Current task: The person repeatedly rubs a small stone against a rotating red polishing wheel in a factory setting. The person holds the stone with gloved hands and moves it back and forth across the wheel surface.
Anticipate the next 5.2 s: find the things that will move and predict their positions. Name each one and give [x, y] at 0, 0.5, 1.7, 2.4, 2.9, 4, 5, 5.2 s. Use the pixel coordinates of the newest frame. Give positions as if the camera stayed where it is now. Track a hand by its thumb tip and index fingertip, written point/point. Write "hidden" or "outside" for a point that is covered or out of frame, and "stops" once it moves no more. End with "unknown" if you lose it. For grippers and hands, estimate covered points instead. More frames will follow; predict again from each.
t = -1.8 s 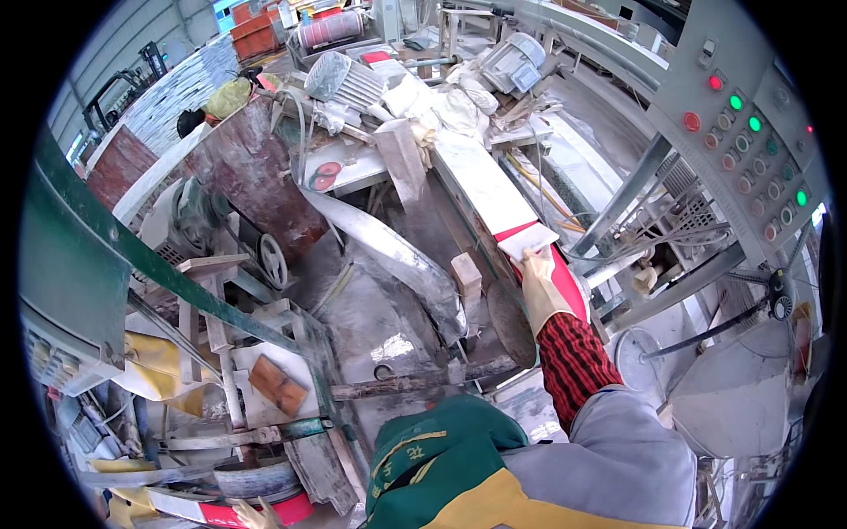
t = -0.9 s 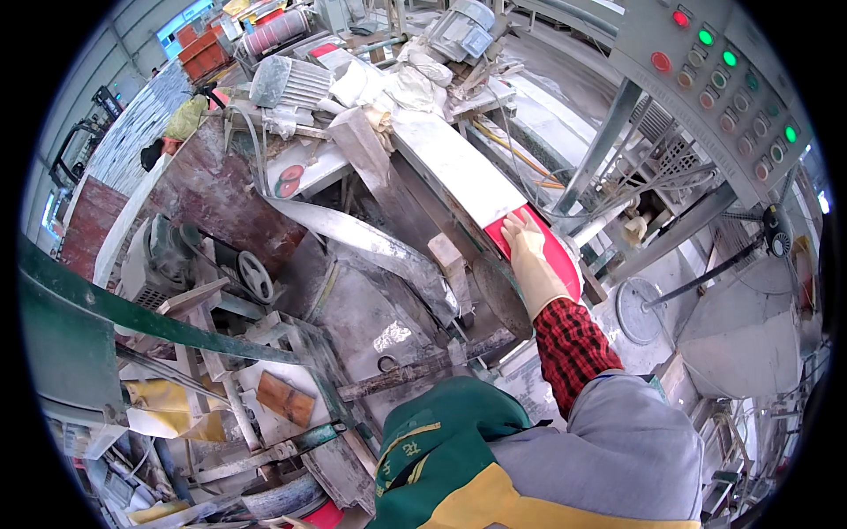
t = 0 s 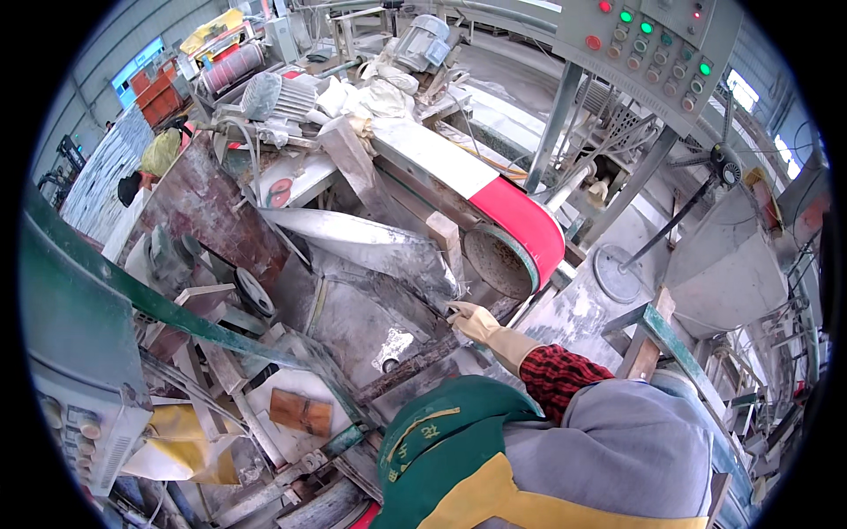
small white rectangular stone tile: hidden hidden [296, 515] [392, 343] [407, 317] [475, 185] [472, 177] [472, 177]
left hand: [292, 508]/[269, 520] [289, 505]/[263, 513] [324, 511]/[289, 524] [390, 369]/[372, 340] [398, 342]/[376, 318] [361, 442]/[347, 440] [296, 506]/[292, 505] [285, 528]/outside
right hand: [457, 322]/[446, 306] [443, 339]/[430, 324] [397, 366]/[383, 359] [389, 333]/[378, 327] [422, 343]/[401, 318] [467, 200]/[476, 191] [452, 232]/[449, 223] [431, 283]/[425, 275]

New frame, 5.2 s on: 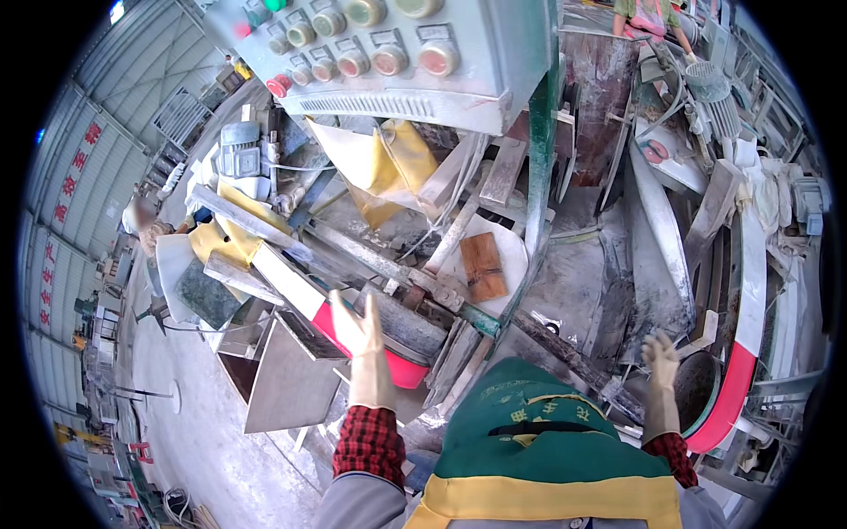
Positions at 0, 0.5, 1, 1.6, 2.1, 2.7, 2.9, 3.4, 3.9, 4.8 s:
small white rectangular stone tile: [306, 300] [314, 299] hidden hidden [480, 290] [747, 351] [743, 346] [749, 338] stops
left hand: [370, 297]/[337, 292] [335, 303]/[302, 302] [340, 305]/[306, 301] [361, 300]/[325, 295] [476, 318]/[448, 281] [573, 365]/[581, 331] [542, 356]/[541, 327] [522, 350]/[522, 329] [482, 322]/[480, 311] [326, 294]/[301, 299]
right hand: [656, 340]/[660, 330] [630, 360]/[633, 347] [619, 377]/[623, 367] [610, 381]/[615, 370] [562, 326]/[565, 306] [724, 349]/[743, 353] [726, 344]/[741, 348] [740, 364]/[744, 367] [679, 335]/[682, 321] [621, 359]/[623, 346]

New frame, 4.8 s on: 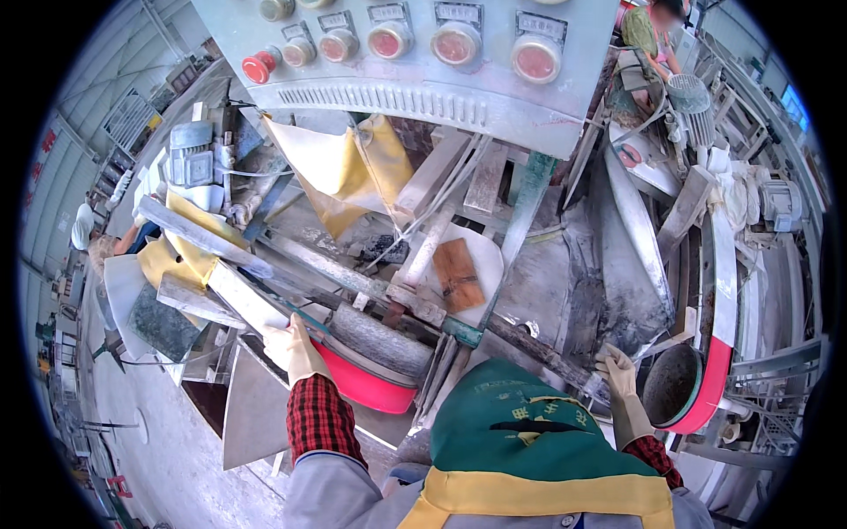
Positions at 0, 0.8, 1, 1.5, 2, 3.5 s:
small white rectangular stone tile: [269, 319] [278, 325] [405, 307] [707, 330] [731, 348] [721, 336]
left hand: [296, 317]/[268, 325] [278, 337]/[275, 331] [389, 330]/[377, 317] [575, 333]/[562, 309] [552, 340]/[539, 325] [282, 308]/[250, 316]
right hand: [606, 358]/[605, 345] [588, 357]/[585, 345] [560, 348]/[554, 334] [672, 337]/[686, 325] [709, 343]/[719, 346] [596, 329]/[596, 314]

